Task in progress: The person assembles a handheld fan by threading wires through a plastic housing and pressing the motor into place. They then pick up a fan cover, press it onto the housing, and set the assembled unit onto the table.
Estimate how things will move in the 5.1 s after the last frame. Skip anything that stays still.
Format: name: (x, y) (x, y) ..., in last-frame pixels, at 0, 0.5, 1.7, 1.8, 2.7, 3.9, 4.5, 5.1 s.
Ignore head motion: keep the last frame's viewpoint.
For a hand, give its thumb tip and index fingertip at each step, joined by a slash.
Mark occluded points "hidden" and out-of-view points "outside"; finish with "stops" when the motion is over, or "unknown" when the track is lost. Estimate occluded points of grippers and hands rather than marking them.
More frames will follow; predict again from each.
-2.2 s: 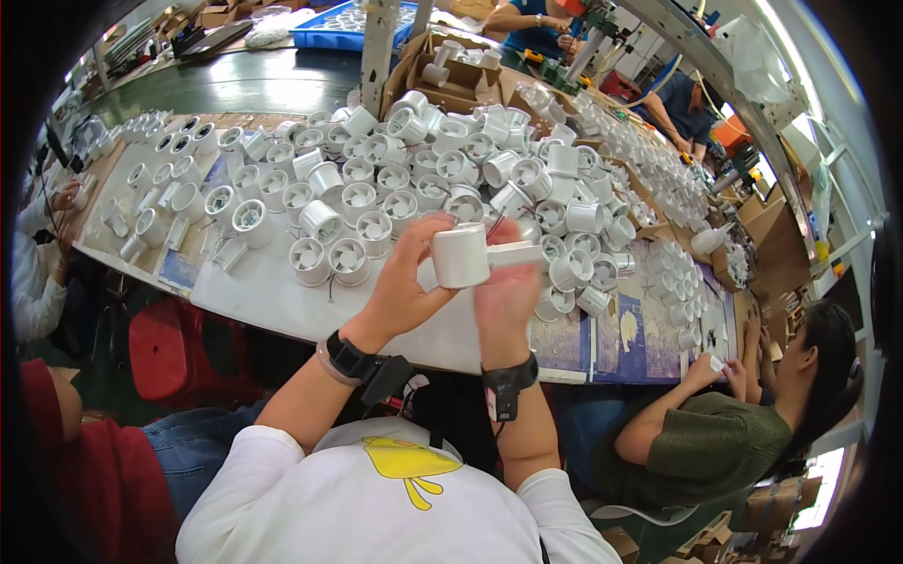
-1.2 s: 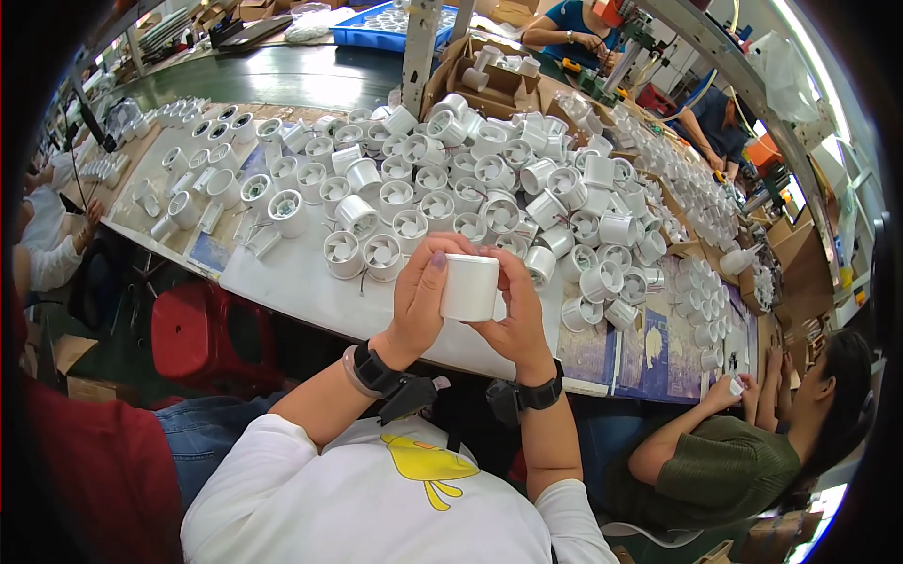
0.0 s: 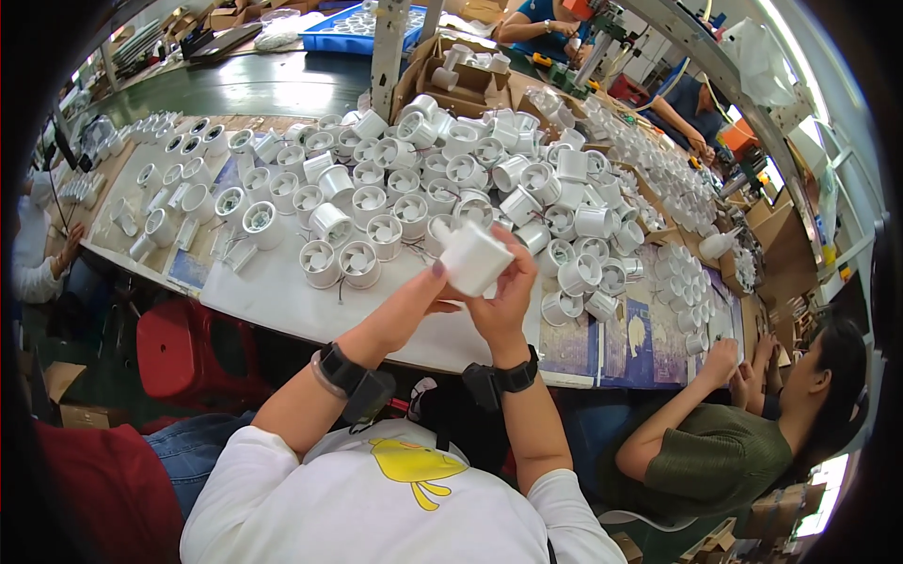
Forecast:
white handheld fan with motor fitted: (474, 259) (468, 263) (440, 278) (441, 278) (439, 274) (466, 286) (486, 288) (488, 289)
left hand: (449, 273)/(459, 263) (471, 272)/(465, 247) (455, 281)/(446, 249) (451, 279)/(443, 244) (447, 277)/(446, 240) (462, 275)/(458, 250) (463, 275)/(474, 259) (470, 285)/(478, 260)
right hand: (453, 283)/(509, 237) (522, 264)/(484, 232) (477, 266)/(465, 246) (476, 267)/(466, 241) (484, 256)/(461, 237) (513, 254)/(478, 253) (546, 259)/(505, 252) (528, 252)/(499, 249)

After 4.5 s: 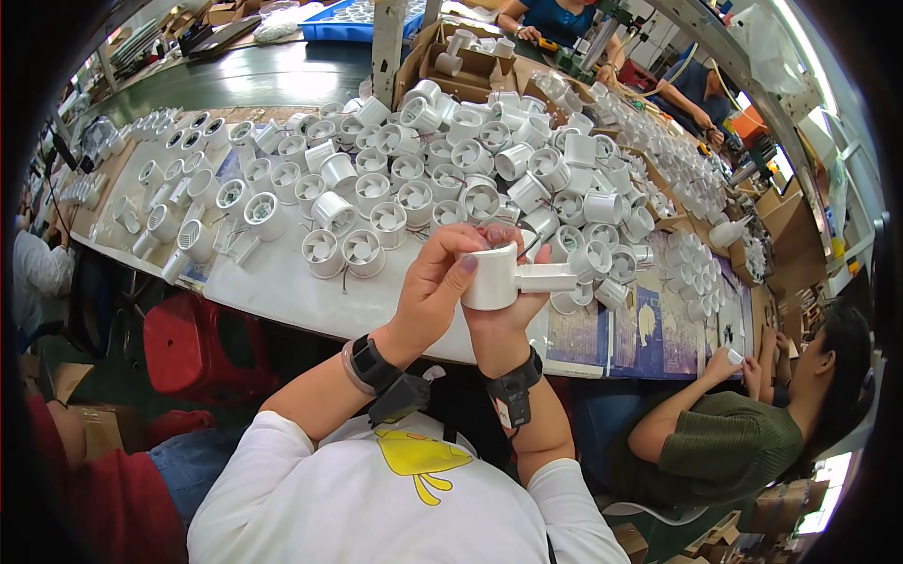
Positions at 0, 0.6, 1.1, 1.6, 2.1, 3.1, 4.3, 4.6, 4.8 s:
white handheld fan with motor fitted: (492, 278) (495, 279) (504, 265) (478, 259) (468, 277) (458, 272) (457, 276) (483, 274) (469, 278)
left hand: (468, 265)/(479, 248) (476, 275)/(484, 249) (497, 286)/(492, 229) (477, 290)/(478, 219) (455, 277)/(457, 238) (441, 255)/(454, 238) (478, 286)/(464, 234) (484, 280)/(475, 235) (445, 261)/(457, 236)
right hand: (554, 248)/(512, 241) (536, 240)/(505, 238) (535, 234)/(503, 220) (497, 246)/(493, 206) (488, 273)/(486, 240) (478, 248)/(467, 237) (493, 270)/(493, 251) (512, 254)/(501, 242) (506, 255)/(489, 244)

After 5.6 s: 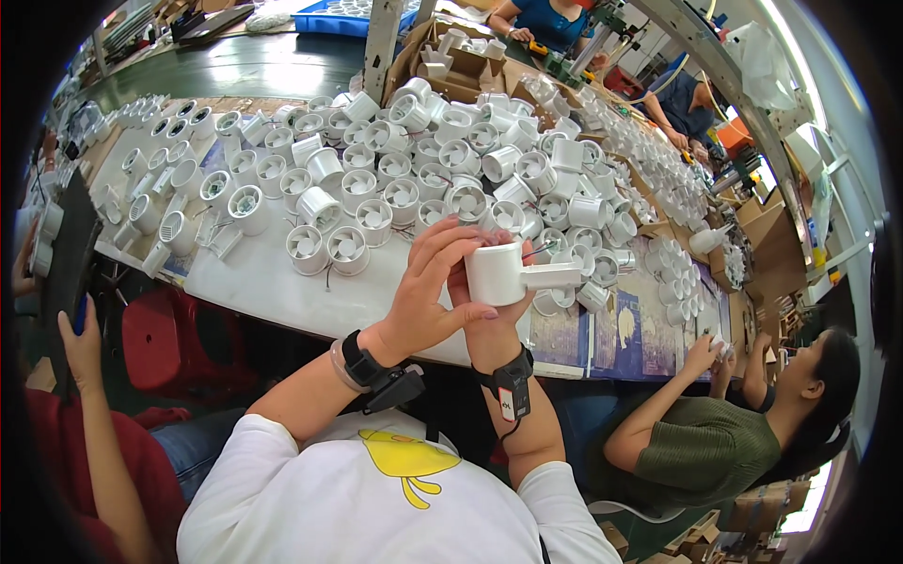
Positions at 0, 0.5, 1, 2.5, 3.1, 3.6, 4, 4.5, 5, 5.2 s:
white handheld fan with motor fitted: (498, 274) (440, 246) (433, 253) (437, 262) (259, 198) (200, 199) (178, 214) (186, 175) (208, 167) (208, 167)
left hand: (492, 311)/(474, 239) (435, 273)/(438, 210) (385, 242)/(452, 215) (392, 300)/(383, 238) (266, 240)/(263, 217) (201, 227)/(196, 224) (169, 237)/(156, 237) (178, 195)/(160, 195) (205, 187)/(192, 188) (206, 182)/(194, 182)
right hand: (535, 246)/(506, 242) (517, 225)/(481, 208) (476, 250)/(464, 243) (441, 286)/(446, 227) (429, 292)/(429, 260) (456, 317)/(452, 305) (453, 320)/(448, 309) stops

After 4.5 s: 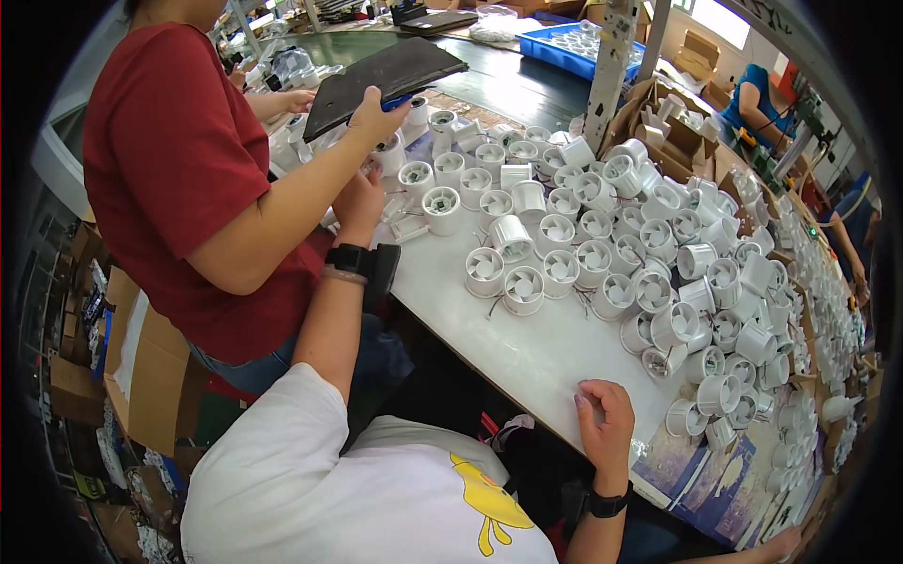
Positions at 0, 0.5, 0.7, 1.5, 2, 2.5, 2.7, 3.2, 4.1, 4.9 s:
white handheld fan with motor fitted: (389, 152) (414, 153) stops
white fan housing with grille and handle: hidden hidden hidden (367, 131) (588, 253) (624, 351) (621, 357) (638, 369) (625, 356) (628, 290)
white cylindrical fan motor with wires: (718, 396) (718, 396) (718, 396) (718, 396) (718, 396) (718, 396) (718, 396) (718, 396) (721, 369) (661, 333)
left hand: (377, 166)/(358, 158) (406, 169)/(392, 165) (408, 166)/(395, 161) (373, 149)/(369, 142) (555, 279)/(564, 256) (582, 309)/(606, 300) (592, 305)/(611, 347) (599, 346)/(620, 322) (563, 320)/(591, 333) (614, 321)/(620, 284)

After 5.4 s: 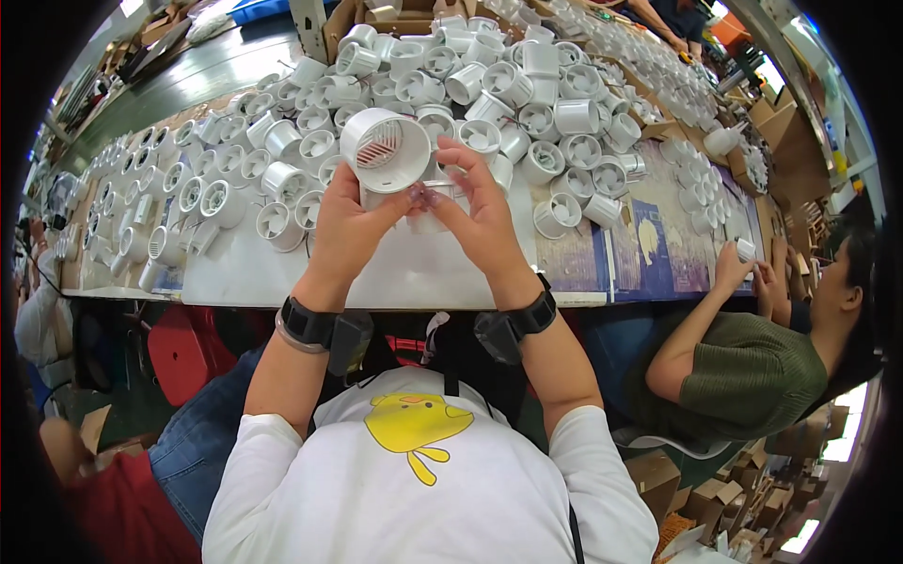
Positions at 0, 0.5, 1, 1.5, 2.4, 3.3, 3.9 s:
white fan housing with grille and handle: (385, 151) (393, 170) (386, 176) (390, 185) (396, 188) (400, 190) (395, 196)
white cylindrical fan motor with wires: (440, 202) (431, 227) (415, 238) (434, 239) (418, 239) (417, 239) (421, 246)
left hand: (411, 193)/(396, 156) (411, 205)/(395, 162) (402, 213)/(391, 176) (383, 218)/(377, 176) (387, 218)/(385, 178) (393, 219)/(398, 186) (388, 227)/(392, 191)
right hand: (437, 197)/(442, 155) (421, 220)/(420, 199) (424, 220)/(421, 208) (437, 222)/(431, 209) (424, 218)/(415, 208) (418, 217)/(411, 211) (410, 225)/(411, 219)

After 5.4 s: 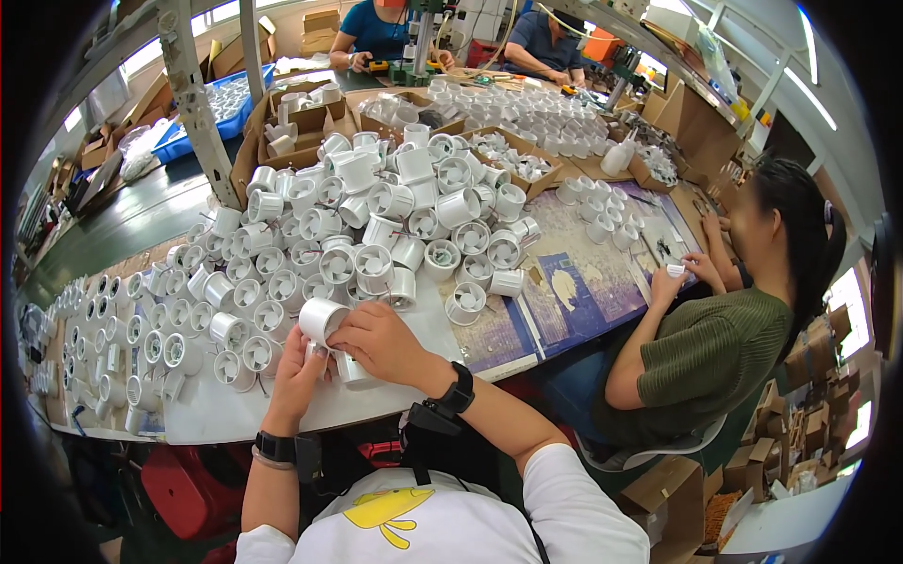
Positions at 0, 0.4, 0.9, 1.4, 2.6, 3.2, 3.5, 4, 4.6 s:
white fan housing with grille and handle: (323, 321) (322, 321) (317, 322) (328, 319) (316, 302) (342, 340) (345, 345) (329, 342) (327, 340)
white cylindrical fan motor with wires: (354, 369) (352, 369) (354, 368) (355, 367) (364, 345) (355, 330) (355, 334) (344, 330) (341, 328)
left hand: (322, 350)/(314, 318) (323, 353)/(311, 316) (323, 354)/(311, 318) (328, 352)/(313, 307) (312, 336)/(308, 299) (335, 352)/(351, 340) (336, 356)/(354, 356) (337, 360)/(323, 352) (325, 361)/(321, 355)
right hand: (341, 349)/(335, 342) (341, 348)/(333, 340) (346, 350)/(340, 343) (346, 338)/(338, 335) (363, 342)/(352, 313) (367, 343)/(326, 309) (368, 346)/(327, 317) (346, 345)/(316, 311) (342, 342)/(315, 310)

